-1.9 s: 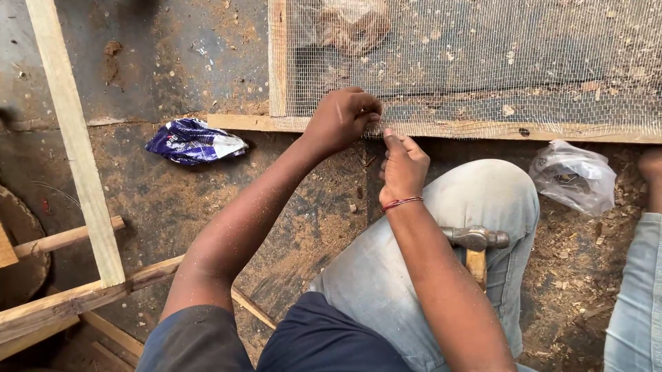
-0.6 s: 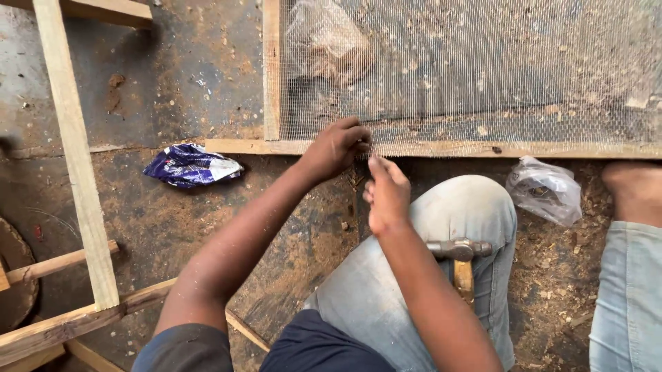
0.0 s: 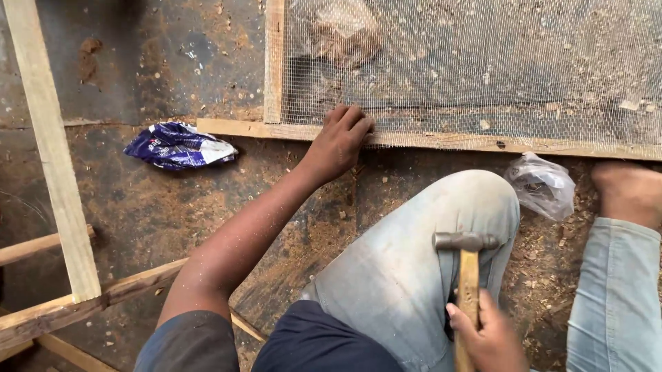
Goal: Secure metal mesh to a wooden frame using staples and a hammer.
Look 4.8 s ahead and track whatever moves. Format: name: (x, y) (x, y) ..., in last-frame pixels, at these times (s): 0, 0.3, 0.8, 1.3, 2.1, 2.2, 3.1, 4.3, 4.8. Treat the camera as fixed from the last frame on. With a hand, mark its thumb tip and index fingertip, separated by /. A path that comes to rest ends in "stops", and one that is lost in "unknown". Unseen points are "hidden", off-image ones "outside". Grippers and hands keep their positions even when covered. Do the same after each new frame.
ball-peen hammer with wooden handle: (469, 281) (426, 190) (396, 157) (411, 154) (413, 161) (466, 147) (417, 149) (423, 277) (438, 298)
left hand: (369, 136)/(368, 124) (365, 135)/(366, 121) (362, 134)/(365, 121) (363, 133)/(362, 124) (362, 146)/(349, 119) (361, 146)/(349, 120) (358, 148)/(351, 122) (527, 200)/(540, 197) (542, 196)/(535, 190)
right hand: (449, 303)/(464, 294) (407, 235)/(419, 208) (381, 199)/(405, 165) (391, 199)/(420, 159) (399, 201)/(428, 159) (418, 201)/(458, 160) (413, 200)/(434, 151) (430, 315)/(433, 272) (447, 316)/(437, 272)

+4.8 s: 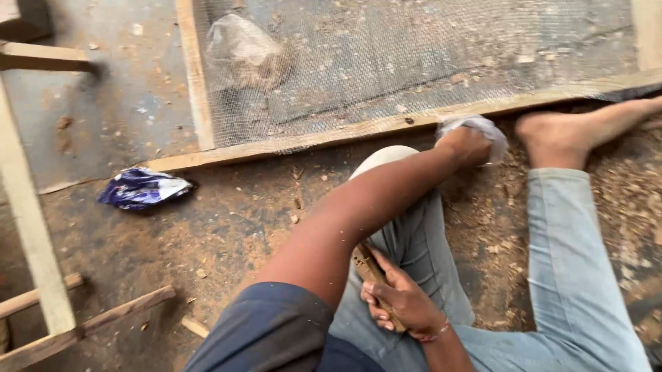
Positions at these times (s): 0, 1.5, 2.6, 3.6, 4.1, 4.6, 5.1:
ball-peen hammer with wooden handle: (370, 271) (357, 249) (358, 248) (357, 241) (207, 132) (202, 124) (209, 144)
left hand: (482, 154)/(474, 150) (208, 149)/(210, 145) (206, 134)/(206, 135) (217, 139)/(211, 142) (215, 145)/(211, 147) stops
right hand: (367, 285)/(366, 246) (363, 282)/(365, 243) (364, 278)/(365, 240) (360, 272)/(364, 234) (213, 174)/(223, 124) (207, 172)/(215, 119) (219, 178)/(227, 134)

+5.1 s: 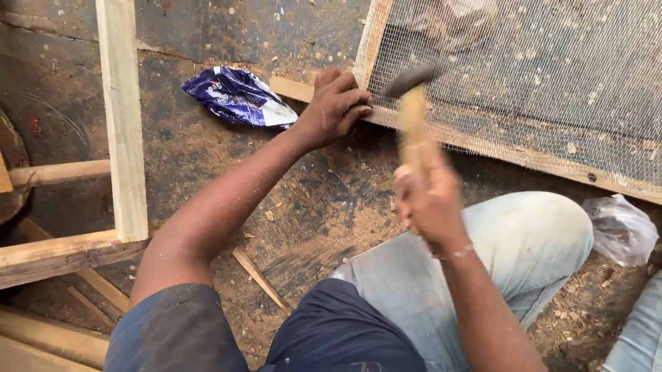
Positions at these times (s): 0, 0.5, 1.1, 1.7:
ball-peen hammer with wooden handle: (414, 126) (535, 131) (530, 120) (396, 149)
left hand: (368, 108)/(365, 105) (347, 67)/(335, 70) (367, 99)/(344, 86) (367, 99)/(346, 84)
right hand: (411, 171)/(435, 123) (481, 188)/(538, 135) (452, 184)/(481, 137) (404, 191)/(425, 158)

